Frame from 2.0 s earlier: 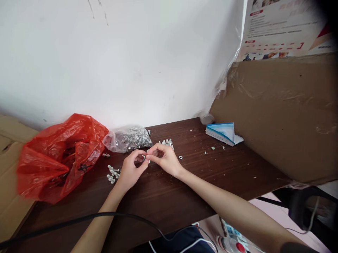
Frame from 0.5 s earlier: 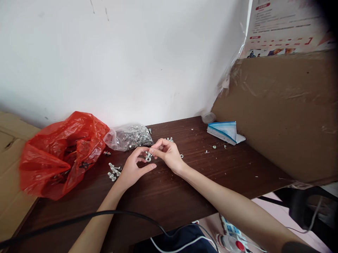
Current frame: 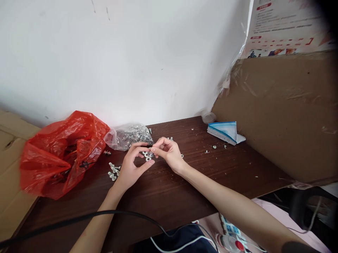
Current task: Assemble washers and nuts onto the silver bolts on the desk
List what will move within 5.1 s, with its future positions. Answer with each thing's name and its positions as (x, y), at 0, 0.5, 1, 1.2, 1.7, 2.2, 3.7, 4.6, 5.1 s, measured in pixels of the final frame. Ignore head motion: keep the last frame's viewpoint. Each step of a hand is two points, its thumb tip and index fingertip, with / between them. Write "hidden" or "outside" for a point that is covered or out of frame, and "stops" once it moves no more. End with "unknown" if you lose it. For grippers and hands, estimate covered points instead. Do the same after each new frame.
silver bolt with washer and nut: (150, 150) (149, 149) (149, 150) (149, 150) (150, 153) (147, 154) stops
left hand: (152, 160)/(151, 152) (144, 152)/(150, 149) (142, 151)/(150, 148) (142, 151)/(150, 149) (142, 152)/(152, 153) (144, 154)/(151, 153) (152, 159)/(152, 155) (151, 160)/(150, 155) (150, 158)/(152, 157)
right hand: (151, 149)/(156, 149) (151, 149)/(156, 149) (150, 150)/(155, 150) (150, 150)/(155, 150) (149, 151)/(155, 151) (147, 153)/(153, 153) (146, 153)/(151, 152) (148, 152)/(154, 162) (148, 153)/(153, 165)

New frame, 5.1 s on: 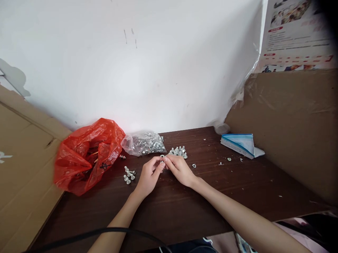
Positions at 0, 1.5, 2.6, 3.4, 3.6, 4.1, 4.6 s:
left hand: (164, 163)/(166, 162) (164, 159)/(163, 165) (162, 159)/(161, 157) (164, 163)/(163, 157) (164, 162)/(164, 156) (163, 163)/(164, 157) (160, 161)/(161, 154)

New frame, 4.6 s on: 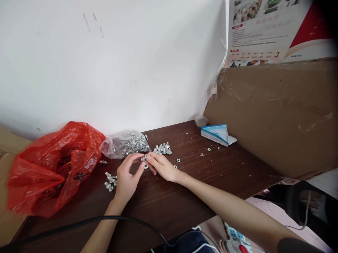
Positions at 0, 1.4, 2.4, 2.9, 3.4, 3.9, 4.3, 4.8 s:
silver bolt with washer and nut: (144, 159) (145, 158) (144, 159) (144, 160) (145, 160) (144, 164) (143, 166) (144, 158)
left hand: (143, 163)/(144, 156) (146, 163)/(145, 155) (144, 162)/(142, 154) (143, 160)/(145, 161) (146, 161)/(144, 160) (144, 160)/(143, 167) (142, 159)/(143, 172) (142, 158)/(142, 160)
right hand: (146, 155)/(149, 166) (147, 156)/(152, 167) (147, 160)/(146, 160) (147, 161)/(146, 161) (146, 162)/(145, 162) (145, 165)/(145, 169) (144, 167)/(145, 171) (148, 158)/(146, 158)

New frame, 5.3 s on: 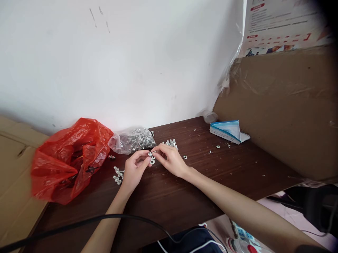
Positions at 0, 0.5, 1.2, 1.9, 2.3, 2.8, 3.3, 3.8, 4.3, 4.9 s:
silver bolt with washer and nut: (151, 154) (151, 155) (151, 154) (152, 153) (151, 153) (151, 158) (156, 148) (173, 134) (174, 142) (178, 145)
left hand: (152, 157)/(150, 153) (150, 156)/(149, 154) (150, 157)/(151, 154) (149, 157)/(150, 157) (150, 158)/(149, 157) (151, 157)/(147, 162) (151, 158)/(151, 160) (152, 165)/(155, 163) (140, 159)/(143, 155) (114, 195)/(109, 183)
right hand: (154, 154)/(151, 153) (152, 158)/(149, 155) (152, 157)/(155, 161) (152, 156)/(155, 161) (151, 157)/(152, 160) (151, 160)/(150, 162) (158, 149)/(156, 150) (176, 133)/(176, 134) (175, 140)/(179, 144) (188, 147)/(187, 147)

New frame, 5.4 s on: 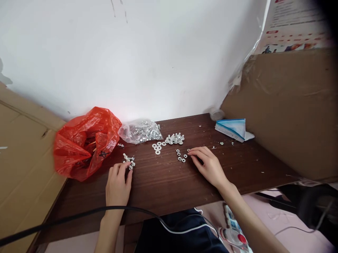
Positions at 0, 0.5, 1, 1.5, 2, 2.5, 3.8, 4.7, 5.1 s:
silver bolt: (130, 167) (143, 181) (156, 161) (153, 157) (154, 151) stops
left hand: (131, 170)/(132, 164) (142, 182)/(144, 181) (155, 163)/(158, 158) (156, 158)/(155, 155) (156, 152)/(155, 149) (155, 150)/(155, 148) (155, 150)/(153, 143) (154, 150)/(155, 149) (154, 150)/(155, 150)
right hand: (193, 155)/(188, 155) (186, 165)/(178, 165) (155, 152)/(155, 153) (155, 153)/(154, 153) (155, 148)/(152, 148) (155, 148)/(151, 147) (159, 147)/(155, 150) (175, 135)/(169, 137) (172, 138)/(169, 139)

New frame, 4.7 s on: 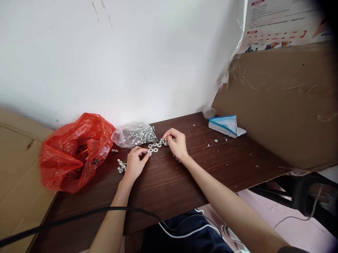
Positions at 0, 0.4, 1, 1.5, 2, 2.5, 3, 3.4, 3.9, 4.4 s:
small silver nut: (172, 152) (172, 152) (172, 152) (171, 152) (170, 153) (165, 151) (153, 153) stops
left hand: (149, 154)/(150, 152) (150, 154)/(150, 153) (149, 154)/(150, 154) (149, 154)/(149, 155) (151, 154)/(152, 156) stops
right hand: (170, 137)/(164, 140) (166, 140)/(164, 142) (169, 142)/(166, 144) (175, 152)/(165, 152) (175, 153)/(165, 153) (167, 152)/(163, 153) (154, 155)/(149, 155) (156, 153)/(150, 154) (153, 155)/(152, 155) (151, 155)/(157, 156)

